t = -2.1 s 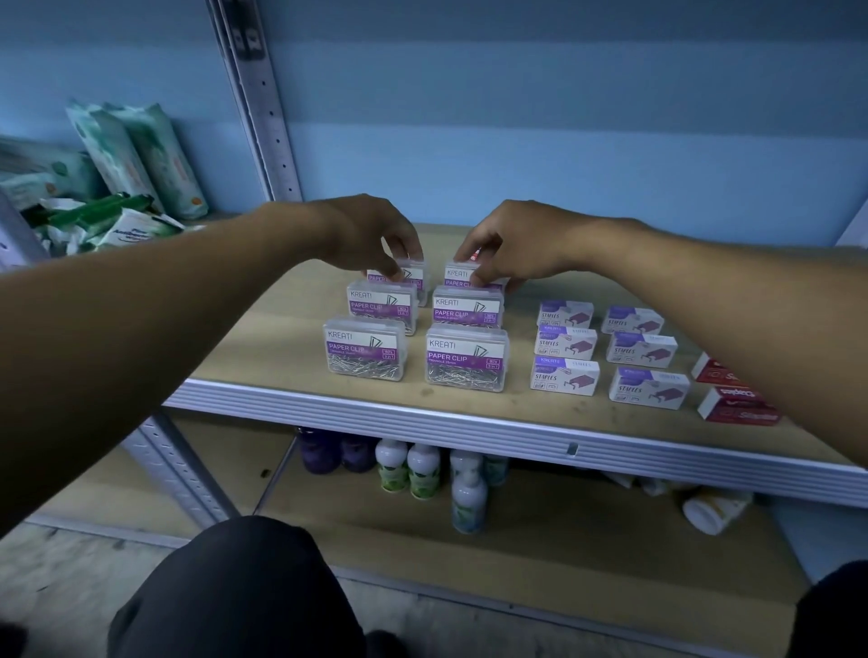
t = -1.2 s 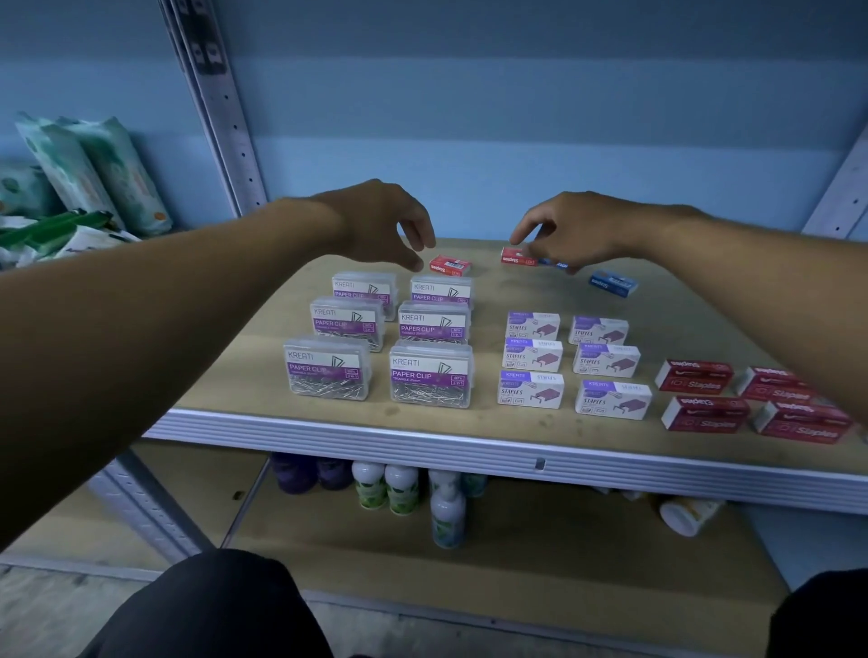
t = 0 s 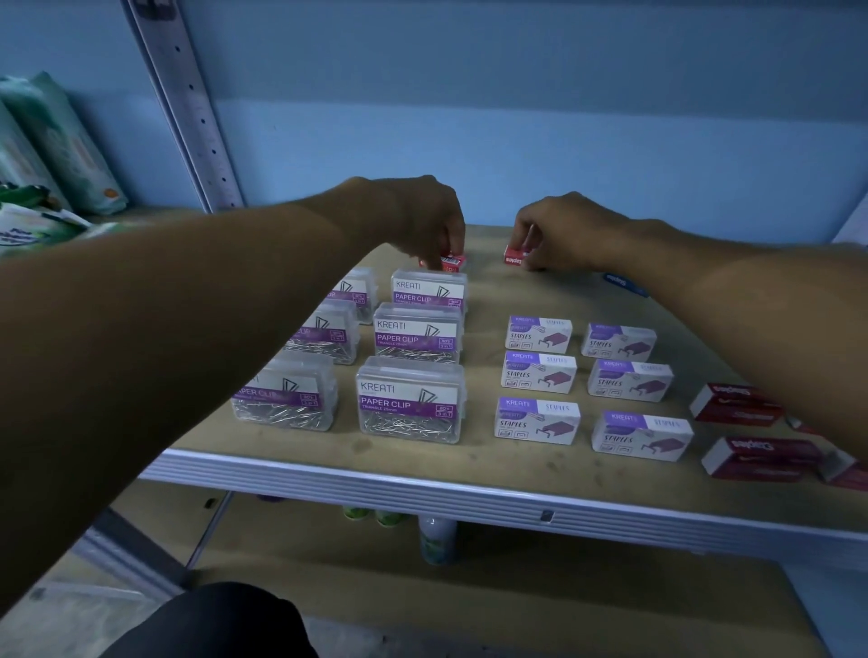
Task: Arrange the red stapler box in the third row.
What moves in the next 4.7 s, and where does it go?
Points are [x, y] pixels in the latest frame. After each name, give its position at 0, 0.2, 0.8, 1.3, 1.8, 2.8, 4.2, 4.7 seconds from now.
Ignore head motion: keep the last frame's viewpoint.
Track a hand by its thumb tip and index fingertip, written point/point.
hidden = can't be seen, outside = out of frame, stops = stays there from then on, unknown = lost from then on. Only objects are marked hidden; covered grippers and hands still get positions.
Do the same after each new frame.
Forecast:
red staples box: [446, 262] [444, 265] [447, 261] [448, 261] [508, 244] [841, 328] [706, 359] [706, 359]
red staples box: [519, 255] [518, 262] [520, 267] [521, 269] [584, 251] outside [810, 373] [810, 373]
left hand: [439, 264]/[458, 256] [438, 263]/[454, 261] [445, 240]/[458, 253] [448, 244]/[459, 254] [506, 230]/[517, 234] [849, 307]/[860, 304] [738, 310]/[726, 302] [609, 259]/[618, 226]
right hand: [526, 263]/[516, 252] [527, 268]/[515, 255] [522, 253]/[506, 253] [524, 260]/[510, 253] [604, 241]/[574, 238] outside [819, 330]/[793, 330] [742, 275]/[711, 267]

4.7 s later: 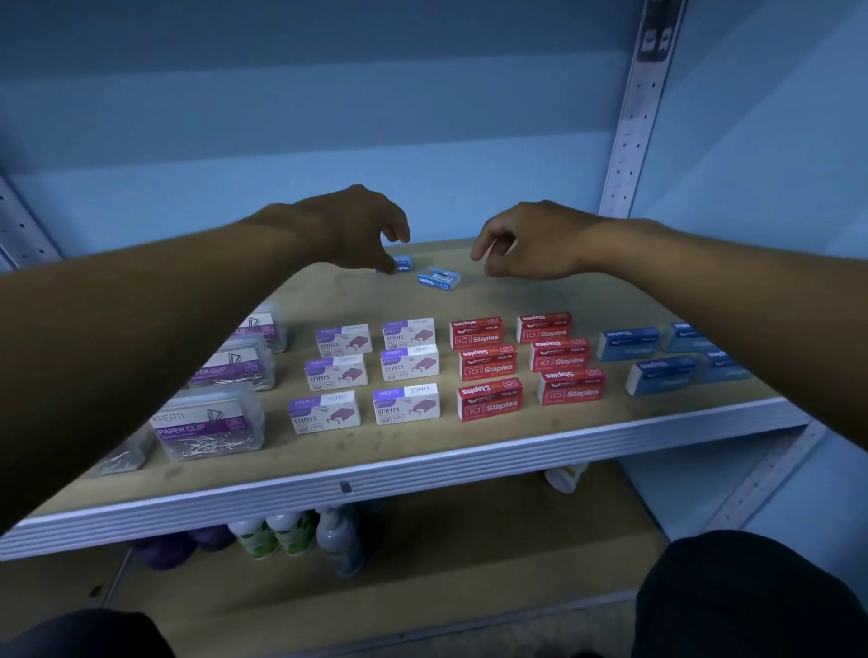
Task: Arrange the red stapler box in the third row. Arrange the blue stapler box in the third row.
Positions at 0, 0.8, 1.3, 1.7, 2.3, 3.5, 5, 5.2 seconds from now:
blue staples box: [399, 263] [397, 263] [394, 275] [396, 274] [415, 275] [472, 273] [604, 318] [606, 317]
blue staples box: [438, 278] [433, 277] [440, 283] [457, 277] [470, 282] [539, 276] [660, 312] [663, 313]
left hand: [398, 267]/[405, 239] [398, 266]/[398, 246] [399, 281]/[397, 262] [405, 278]/[407, 257] [414, 272]/[409, 254] [475, 270]/[475, 260] [612, 321]/[609, 302] [622, 303]/[619, 281]
right hand: [488, 263]/[473, 260] [430, 286]/[418, 265] [447, 287]/[421, 278] [460, 282]/[441, 275] [476, 283]/[449, 277] [549, 268]/[527, 266] [678, 314]/[653, 303] [683, 315]/[656, 300]

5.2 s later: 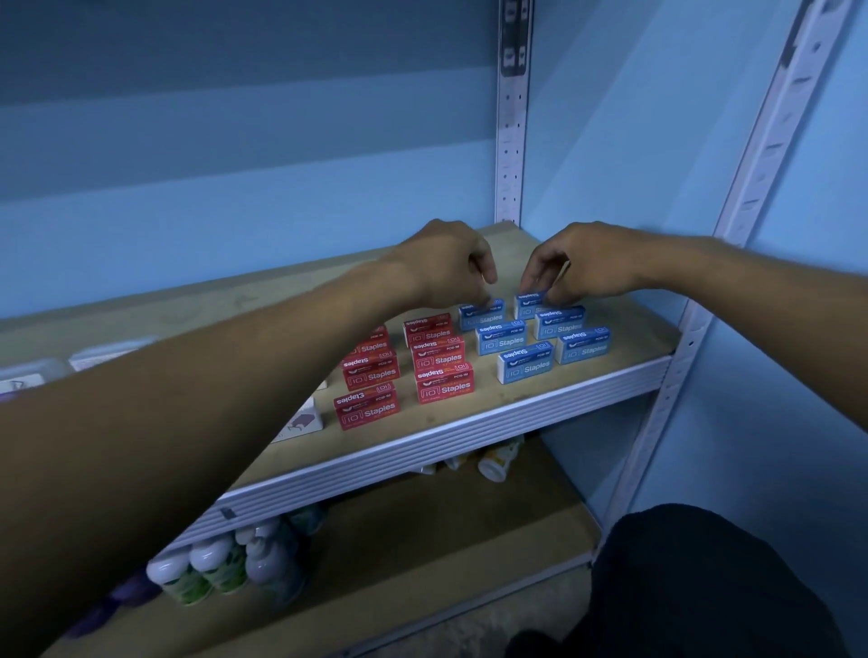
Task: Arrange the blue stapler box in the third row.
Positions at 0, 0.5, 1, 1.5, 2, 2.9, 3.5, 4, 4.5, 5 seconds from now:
blue staples box: [500, 336] [500, 336] hidden hidden hidden [510, 333] [517, 325] [526, 333] [534, 346] [532, 345]
blue staples box: [560, 322] [560, 322] [560, 322] [560, 322] [560, 322] [554, 324] [559, 319] [569, 326] [574, 338] [576, 336]
left hand: [492, 299]/[491, 280] [526, 312]/[528, 301] [529, 360]/[531, 334] [531, 362]/[536, 339] [542, 359]/[533, 330] [504, 330]/[519, 312] [512, 319]/[530, 302] [520, 331]/[537, 312] [525, 332]/[543, 327] [544, 362]/[544, 319]
right hand: [550, 304]/[527, 293] [600, 297]/[566, 290] [583, 347]/[563, 328] [578, 344]/[558, 334] [582, 331]/[560, 320] [557, 310]/[542, 304] [566, 309]/[549, 303] [571, 314]/[556, 309] [574, 322]/[556, 323] [577, 351]/[549, 329]

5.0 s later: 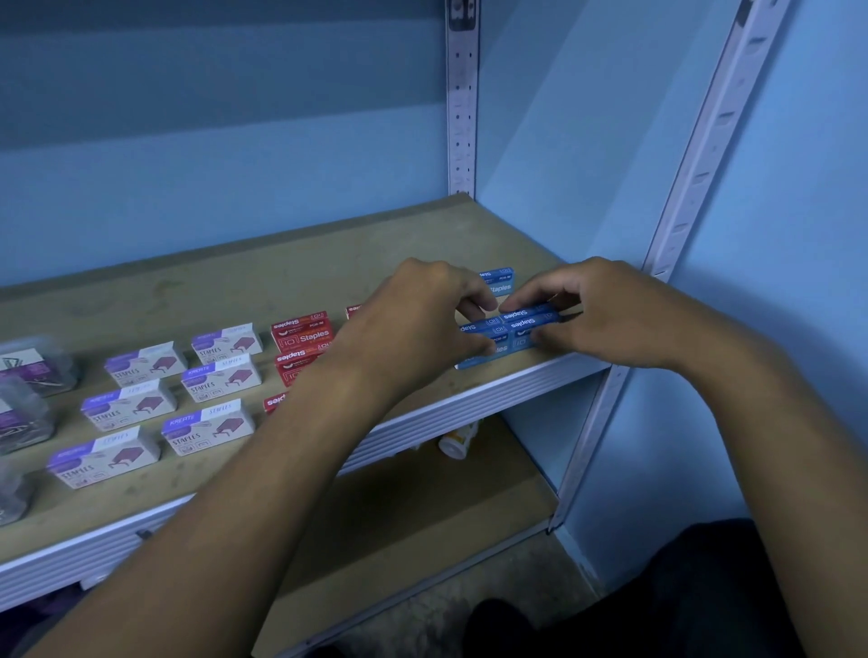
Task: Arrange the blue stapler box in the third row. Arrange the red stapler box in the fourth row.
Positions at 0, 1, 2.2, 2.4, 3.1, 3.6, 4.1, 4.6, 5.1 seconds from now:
blue staples box: hidden [437, 292] [450, 282] [460, 284] [476, 309] [480, 318] stops
blue staples box: [495, 282] [495, 282] [496, 271] [503, 276] [515, 300] [518, 311] [521, 308] [520, 306] hidden
left hand: [495, 347]/[495, 302] [443, 288]/[443, 263] [445, 273]/[454, 259] [454, 276]/[464, 263] [469, 306]/[481, 293] [464, 303]/[484, 303] [500, 352]/[495, 261] [497, 337]/[482, 233] [331, 317]/[336, 285]
right hand: [530, 334]/[501, 312] [498, 267]/[484, 254] [500, 268]/[483, 253] [507, 274]/[489, 259] [514, 295]/[495, 293] [517, 294]/[495, 301] [533, 337]/[494, 307] [547, 317]/[488, 285] [432, 292]/[392, 277]

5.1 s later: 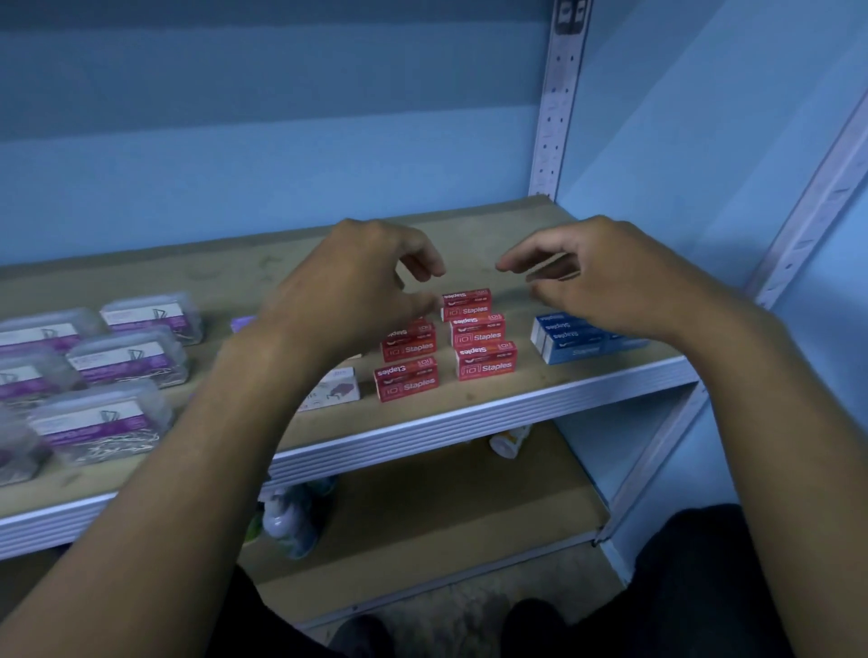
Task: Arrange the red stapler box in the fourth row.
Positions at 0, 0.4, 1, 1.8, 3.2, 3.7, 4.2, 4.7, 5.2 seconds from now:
red staples box: [408, 342] [403, 341] [407, 338] [417, 339] [426, 360] [434, 354] [421, 357] stops
red staples box: [477, 330] [477, 332] [476, 329] [480, 331] [478, 348] stops
left hand: [439, 301]/[445, 272] [410, 330]/[421, 319] [410, 327]/[430, 317] [420, 330]/[439, 314] [446, 381]/[442, 341] [445, 377]/[434, 340] [454, 352]/[435, 324] [412, 302]/[410, 265] [388, 297]/[418, 294]
right hand: [532, 287]/[496, 269] [477, 310]/[455, 300] [469, 313]/[450, 310] [470, 319]/[451, 313] [482, 368]/[453, 342] [481, 366]/[452, 341] [463, 345]/[448, 312] [458, 298]/[435, 271] [475, 295]/[447, 292]

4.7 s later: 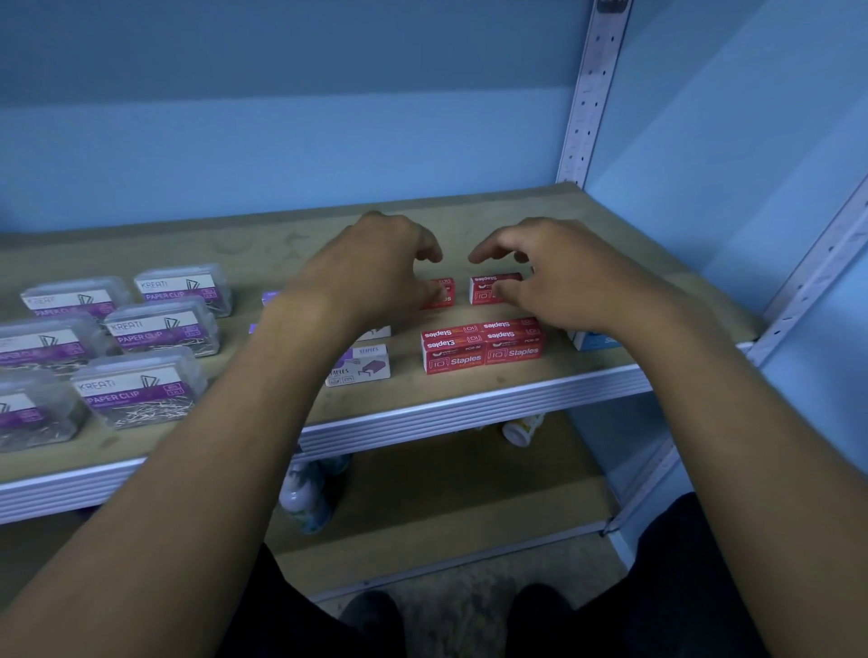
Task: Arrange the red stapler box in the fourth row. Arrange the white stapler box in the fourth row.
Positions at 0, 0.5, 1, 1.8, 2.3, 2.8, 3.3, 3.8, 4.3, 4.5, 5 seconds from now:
red staples box: [437, 293] [436, 294] [447, 297] [458, 320] [460, 322] [453, 323] [453, 323] hidden hidden hidden hidden
red staples box: [495, 289] [495, 289] [495, 292] [506, 319] [506, 320] [502, 318] hidden hidden hidden hidden hidden
white and purple staples box: [266, 336] [266, 336] [266, 336] [266, 336] [266, 336] [266, 336] [266, 336] [256, 335] [253, 336] [242, 333] [237, 347]
left hand: [445, 282]/[442, 246] [420, 276]/[449, 275] [439, 286]/[462, 276] [449, 311]/[472, 305] [483, 363]/[483, 313] [461, 328]/[461, 292] [337, 296]/[337, 271] [298, 333]/[308, 306] [279, 328]/[304, 307] [275, 327]/[298, 303] [269, 335]/[298, 319]
right hand: [490, 281]/[468, 252] [506, 278]/[478, 275] [499, 280]/[478, 276] [503, 305]/[480, 305] [497, 366]/[472, 318] [474, 327]/[459, 278] [407, 290]/[380, 264] [359, 308]/[332, 300] [360, 311]/[333, 307] [351, 308]/[326, 304] [355, 326]/[324, 323]

